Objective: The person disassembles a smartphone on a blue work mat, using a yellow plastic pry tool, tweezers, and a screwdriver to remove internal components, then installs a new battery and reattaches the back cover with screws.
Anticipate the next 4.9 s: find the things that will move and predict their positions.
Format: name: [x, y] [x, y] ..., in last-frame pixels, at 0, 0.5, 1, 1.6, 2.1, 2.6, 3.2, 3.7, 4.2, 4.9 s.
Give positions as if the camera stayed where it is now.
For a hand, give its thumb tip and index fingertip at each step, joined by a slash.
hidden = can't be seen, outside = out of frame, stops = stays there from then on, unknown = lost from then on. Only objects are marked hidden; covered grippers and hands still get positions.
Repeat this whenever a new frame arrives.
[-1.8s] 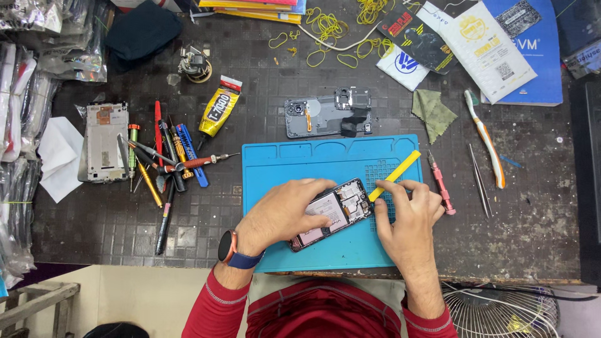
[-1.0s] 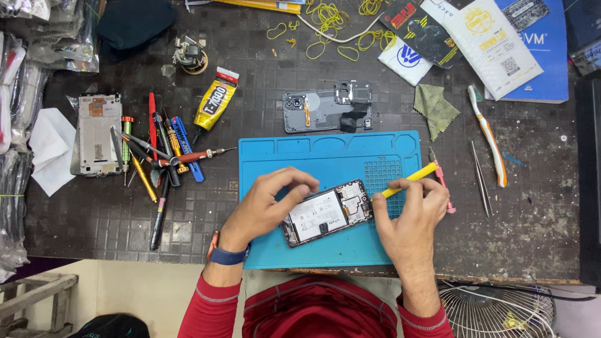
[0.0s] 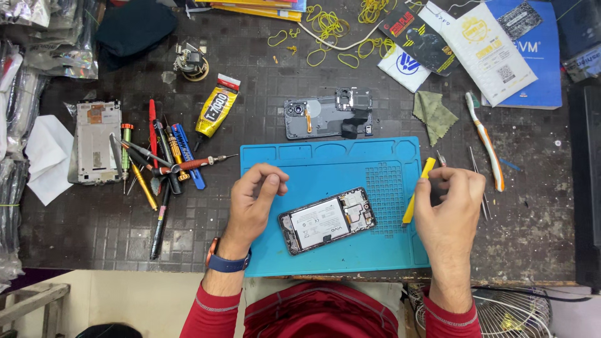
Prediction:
black motherboard cover: [353, 102] [353, 102] [355, 102] [375, 161] [355, 212] [356, 214] [354, 212] [352, 205] stops
left hand: [276, 177]/[286, 180] [277, 172]/[287, 176] [273, 171]/[283, 174] [280, 173]/[286, 176] [292, 182]/[295, 183] [297, 185]/[299, 185] [303, 190]/[303, 188] [326, 217]/[330, 205] [326, 215]/[337, 199] [331, 216]/[342, 198]
right hand: [423, 181]/[435, 173] [367, 95]/[369, 75] [366, 96]/[378, 86] [397, 175]/[396, 145] [368, 227]/[371, 202] [360, 224]/[373, 201] [357, 222]/[366, 200] [355, 241]/[347, 205] [351, 239]/[350, 203] [354, 238]/[351, 199]

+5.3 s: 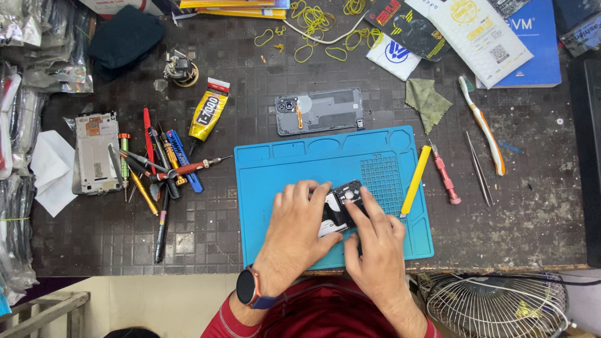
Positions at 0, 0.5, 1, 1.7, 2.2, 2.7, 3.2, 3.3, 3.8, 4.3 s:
opened smartphone body: [328, 214] [338, 215] [366, 230] [373, 266] [374, 272] [360, 274] [367, 272] [371, 270] [365, 267] [371, 269]
black motherboard cover: [348, 203] [358, 203] [375, 207] [379, 242] [377, 249] [359, 243] [369, 238] [373, 236] [371, 239] [376, 244]
left hand: [338, 237]/[327, 184] [343, 233]/[338, 194] [386, 243]/[359, 195] [356, 234]/[359, 231] [362, 241]/[364, 241] [361, 226]/[358, 229] [341, 225]/[369, 229] [340, 233]/[369, 237] [351, 243]/[361, 242] [356, 250]/[362, 249]
right hand: [352, 236]/[352, 201] [371, 226]/[396, 194] [393, 215]/[382, 202] [400, 240]/[388, 236] [396, 240]/[389, 248] [385, 255]/[366, 234] [391, 247]/[372, 229] [395, 246]/[377, 223] [398, 245]/[381, 231] [405, 233]/[388, 237]

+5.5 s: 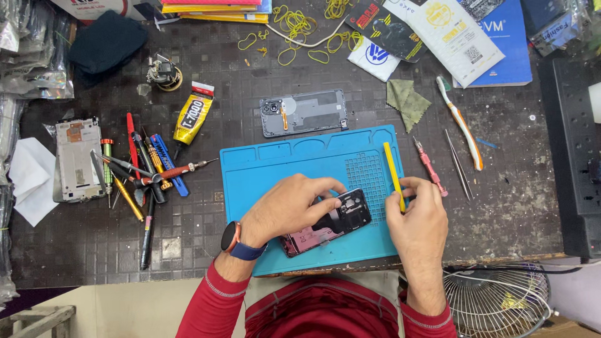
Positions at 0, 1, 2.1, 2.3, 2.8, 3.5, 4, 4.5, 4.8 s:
yellow utility knife: [393, 177] [480, 162] stops
pink precision screwdriver: [429, 167] [429, 167] [415, 168] [422, 169] [389, 125] [286, 120] [283, 123] [291, 122] [341, 104]
metal tweezers: [458, 165] [451, 161] [441, 159] stops
left hand: [337, 203]/[343, 192] [338, 201]/[343, 190] [337, 200]/[337, 197] [337, 201]/[334, 199] [254, 137]/[271, 155] [198, 118]/[243, 138] [205, 118]/[248, 140] [213, 120]/[251, 142] [272, 134]/[274, 154]
right hand: [397, 194]/[407, 183] [466, 190]/[468, 181] [418, 182]/[428, 185] [431, 181]/[439, 183] [414, 126]/[416, 120] [312, 128]/[311, 119] [307, 130]/[306, 120] [320, 120]/[317, 113] [369, 95]/[367, 87]

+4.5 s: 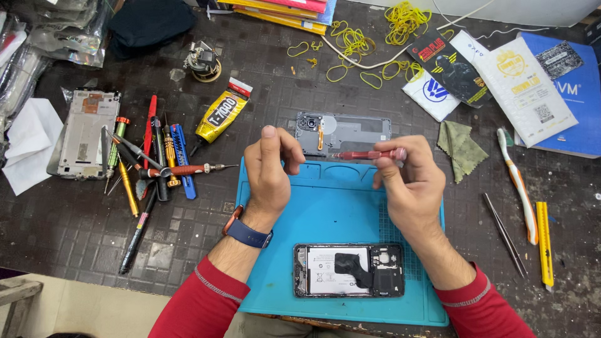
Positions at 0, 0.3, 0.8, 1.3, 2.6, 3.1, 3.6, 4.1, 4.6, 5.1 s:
opened smartphone body: [348, 269] [348, 269] [361, 270] [361, 276] [363, 276] [364, 277] [364, 278] [364, 279] [363, 278] [360, 271]
pink precision screwdriver: [362, 155] [419, 146] [474, 250] [464, 295] [469, 295] [469, 296] [470, 299] [472, 308] [458, 328] [473, 322]
left hand: [267, 130]/[299, 162] [329, 161]/[322, 182] [402, 294]/[406, 257] [398, 297]/[410, 283] [415, 299]/[409, 278] stops
right hand: [382, 156]/[380, 147] [448, 142]/[443, 132] [474, 253]/[507, 226] [459, 296]/[500, 273] [460, 296]/[507, 277] [457, 297]/[504, 280] [460, 298]/[506, 284] [460, 307]/[516, 292] [438, 319]/[493, 332] [456, 314]/[522, 321]

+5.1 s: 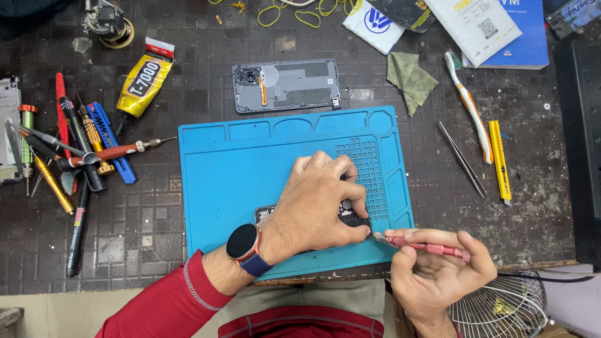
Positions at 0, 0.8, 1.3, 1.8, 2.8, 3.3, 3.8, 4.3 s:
pink precision screwdriver: [421, 246] [405, 251] [394, 248] [397, 243] [391, 242] [397, 242] [391, 239] [396, 241]
right hand: [405, 242]/[459, 233] [386, 249]/[420, 236] [398, 259]/[402, 238] [405, 259]/[433, 252] [399, 255]/[432, 245] [405, 258]/[429, 243] [400, 251]/[434, 241] [395, 249]/[429, 241]

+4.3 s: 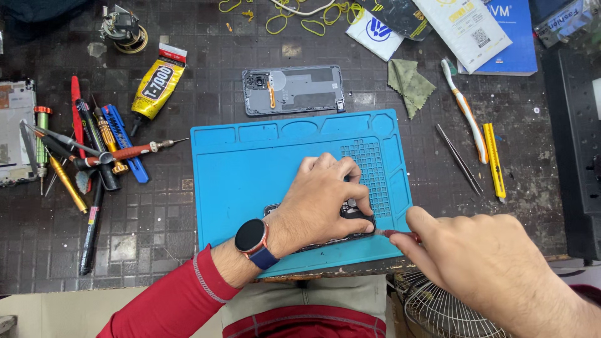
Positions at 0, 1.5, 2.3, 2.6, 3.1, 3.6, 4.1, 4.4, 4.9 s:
opened smartphone body: [319, 222] [316, 213] [319, 211] [318, 211] [307, 214] stops
pink precision screwdriver: [399, 235] [349, 57] [368, 55] [380, 58] [394, 134] [379, 151] [370, 153] [366, 158] [362, 157]
left hand: [368, 233]/[360, 218] [365, 225]/[357, 209] [352, 250]/[364, 168] [344, 239]/[358, 166] [331, 243]/[339, 174] [326, 206]/[331, 176] [325, 208]/[334, 164] [325, 209]/[334, 167] [326, 208]/[334, 169]
right hand: [399, 243]/[431, 234] [347, 56]/[366, 42] [367, 54]/[392, 24] [363, 64]/[408, 24] [371, 139]/[418, 90] [355, 159]/[387, 119] [351, 168]/[378, 118] [351, 174]/[371, 126] [349, 175]/[365, 127]

